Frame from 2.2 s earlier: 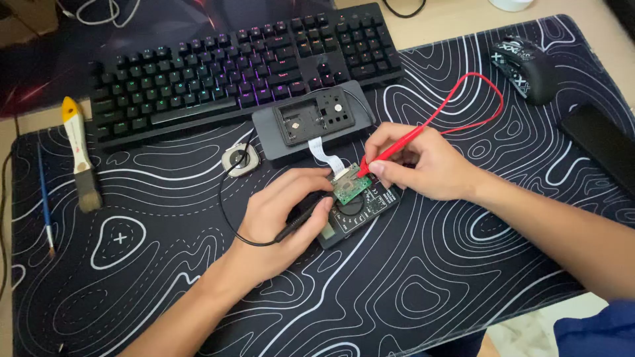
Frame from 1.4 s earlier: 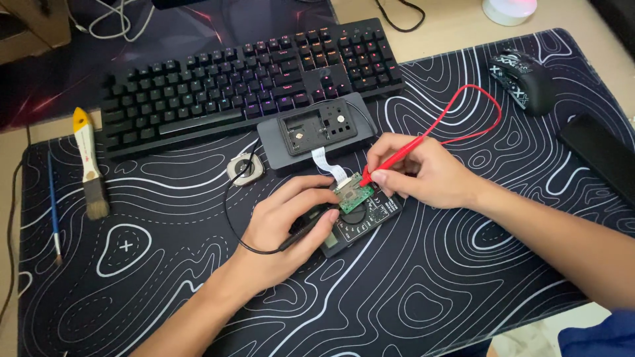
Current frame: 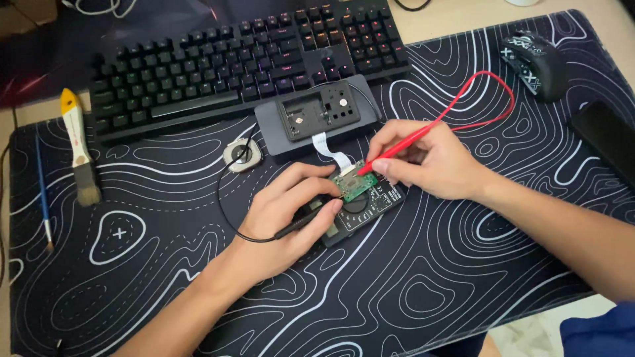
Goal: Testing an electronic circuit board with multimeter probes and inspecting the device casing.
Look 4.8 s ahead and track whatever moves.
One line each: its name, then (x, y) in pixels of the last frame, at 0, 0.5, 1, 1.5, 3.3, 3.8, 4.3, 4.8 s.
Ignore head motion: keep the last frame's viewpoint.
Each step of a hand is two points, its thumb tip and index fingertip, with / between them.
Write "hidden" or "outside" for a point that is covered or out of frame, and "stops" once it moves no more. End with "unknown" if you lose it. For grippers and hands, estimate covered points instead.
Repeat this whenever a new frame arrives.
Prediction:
red multimeter probe: (397, 149) (394, 150) (395, 152) (394, 152) (438, 148) (432, 141) (407, 128) (407, 128)
black multimeter probe: (301, 221) (299, 224) (296, 221) (295, 214) (176, 245) stops
black power cable with plug: hidden hidden hidden hidden hidden hidden (387, 225) (413, 208)
right hand: (374, 166)/(370, 160) (373, 167)/(369, 160) (372, 169)/(368, 163) (372, 171)/(369, 165) (431, 149)/(453, 130) (413, 153)/(421, 134) (393, 217)/(359, 229) (417, 225)/(406, 216)

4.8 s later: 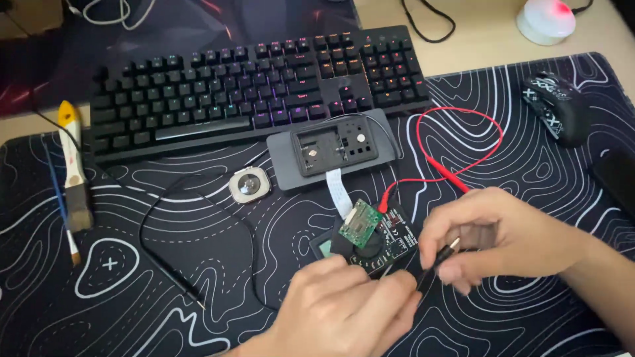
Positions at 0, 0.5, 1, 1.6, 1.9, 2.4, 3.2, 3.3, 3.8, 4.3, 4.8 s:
green circuit board: (360, 223) (360, 223) (360, 223) (362, 221) (363, 223) (363, 222) (353, 217) (349, 223) (353, 229) (360, 203) (368, 195)
black power cable with plug: (438, 262) (442, 264) (423, 252) (422, 201) (416, 206) (415, 208) (417, 204) (416, 205) (414, 210) (402, 226) (385, 227)
left hand: (417, 285)/(399, 291) outside/(396, 347) (420, 340)/(400, 346) (384, 258)/(343, 236) (371, 242)/(330, 248) (370, 239)/(330, 262) (361, 240)/(313, 232) (362, 244)/(309, 229) (364, 247)/(344, 236) (352, 214)/(355, 227) (366, 216)/(363, 221)
right hand: (440, 280)/(427, 268) (455, 279)/(452, 292) (429, 256)/(421, 281) (427, 210)/(402, 217) (420, 217)/(396, 217) (418, 219)/(396, 215) (418, 215)/(399, 211) (417, 215)/(399, 212) (414, 222)/(396, 216) (401, 237)/(399, 244) (385, 241)/(395, 250)

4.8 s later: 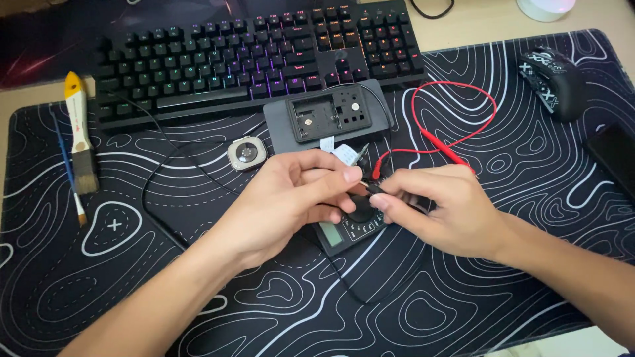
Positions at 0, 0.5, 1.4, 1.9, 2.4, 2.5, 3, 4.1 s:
green circuit board: (360, 159) (359, 164) (373, 145) (323, 32) (327, 50) (328, 50) (345, 71) (345, 87)
dark grey display casing: (327, 119) (327, 119) (322, 122) (324, 138) (324, 139) (325, 139) (327, 137) (334, 140)
black power cable with plug: (376, 189) (377, 191) (385, 168) (341, 41) (342, 52) (342, 52) (363, 59) (362, 71)
left hand: (357, 175)/(355, 182) (361, 192)/(347, 186) (308, 158)/(288, 94) (284, 106)/(248, 169) (279, 105)/(265, 171) (279, 105)/(264, 171) (282, 106)/(252, 167) (286, 126)/(258, 172)
right hand: (376, 202)/(386, 212) (376, 205)/(383, 214) (392, 177)/(394, 188) (351, 44)/(356, 69) (349, 52)/(356, 79) (349, 53)/(356, 79) (370, 53)/(366, 59) (361, 51)/(361, 70)

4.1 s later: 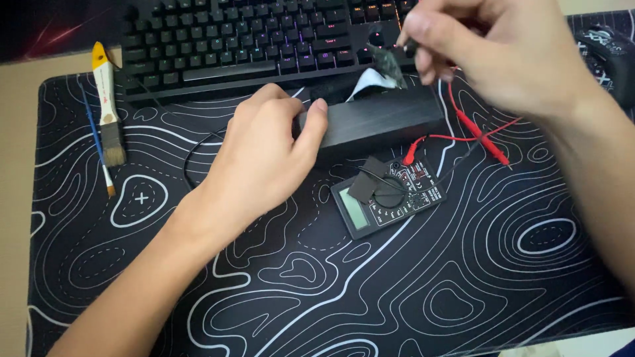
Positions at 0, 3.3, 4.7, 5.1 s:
green circuit board: (385, 64) (344, 46) (223, 41) (204, 38)
dark grey display casing: (372, 121) (367, 129) (311, 97) (299, 89)
black power cable with plug: (409, 46) (328, 79) (238, 70) (221, 64)
left hand: (322, 104)/(290, 153) (323, 38)/(336, 78) (202, 27)/(236, 52) (179, 21)/(223, 43)
right hand: (409, 23)/(407, 44) (417, 75)/(383, 44) (383, 88)/(371, 81) (371, 132)/(363, 89)

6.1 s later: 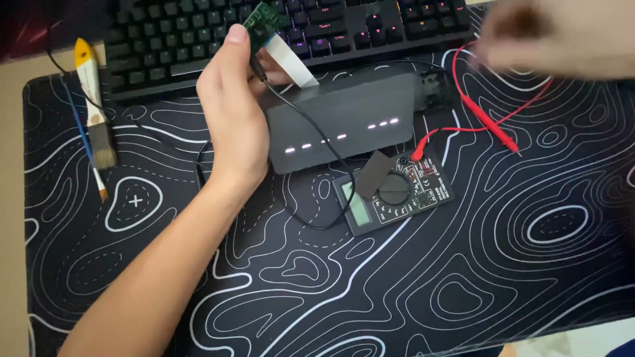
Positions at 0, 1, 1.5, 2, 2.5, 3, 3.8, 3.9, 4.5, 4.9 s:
red multimeter probe: (490, 124) outside outside outside outside outside outside outside outside outside
green circuit board: (263, 25) (301, 39) (307, 51) (306, 39) (312, 36) (315, 37) (313, 45) (328, 57) (323, 58) (311, 31)
black power cable with plug: (258, 67) hidden hidden (297, 77) (301, 77) (302, 78) hidden hidden hidden (294, 78)
left hand: (237, 33)/(270, 65) (285, 55)/(293, 67) (305, 59)/(305, 64) (286, 47)/(300, 67) (295, 46)/(309, 55) (296, 49)/(310, 58) (311, 59)/(312, 48) (329, 75)/(320, 54) (325, 74)/(317, 58) (289, 37)/(309, 70)
right hand: (482, 88)/(488, 95) outside outside outside outside outside outside outside outside outside

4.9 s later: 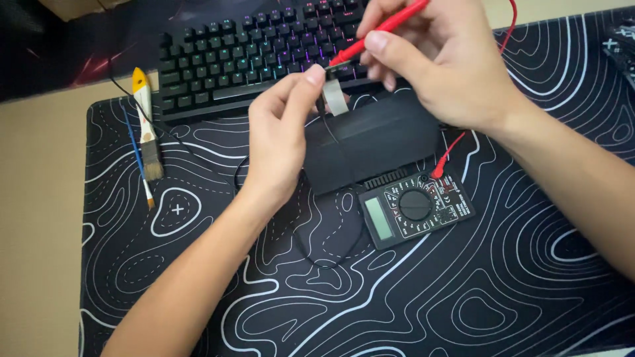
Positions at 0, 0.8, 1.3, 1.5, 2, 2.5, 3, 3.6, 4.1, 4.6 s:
red multimeter probe: (377, 35) (411, 26) (366, 29) (374, 53) (377, 56) (376, 57) (387, 62) (463, 90) (408, 111) (416, 116)
green circuit board: (337, 66) (342, 70) (344, 83) (343, 90) (343, 79) (341, 79) (352, 100) (366, 152) (337, 111) (364, 144)
dark grey display casing: (370, 142) (370, 142) (370, 142) (370, 142) (370, 142) (370, 142) (370, 142) (370, 142) (378, 153) (393, 176)
black power cable with plug: (321, 106) (327, 106) (329, 113) (330, 117) (322, 109) (318, 108) (329, 134) hidden hidden hidden
left hand: (318, 72)/(335, 99) (324, 74)/(339, 102) (329, 84)/(338, 107) (332, 89)/(340, 109) (323, 78)/(338, 107) (319, 76)/(335, 100) (337, 101)/(343, 114) (364, 170)/(357, 141) (338, 125)/(329, 106) (362, 161)/(356, 130)
right hand: (369, 34)/(364, 36) (375, 41)/(356, 38) (401, 14)/(386, 59) (396, 29)/(378, 48) (397, 33)/(382, 47) (401, 35)/(382, 49) (420, 25)/(399, 46) (432, 87)/(409, 96) (409, 170)/(385, 131) (411, 142)/(383, 143)

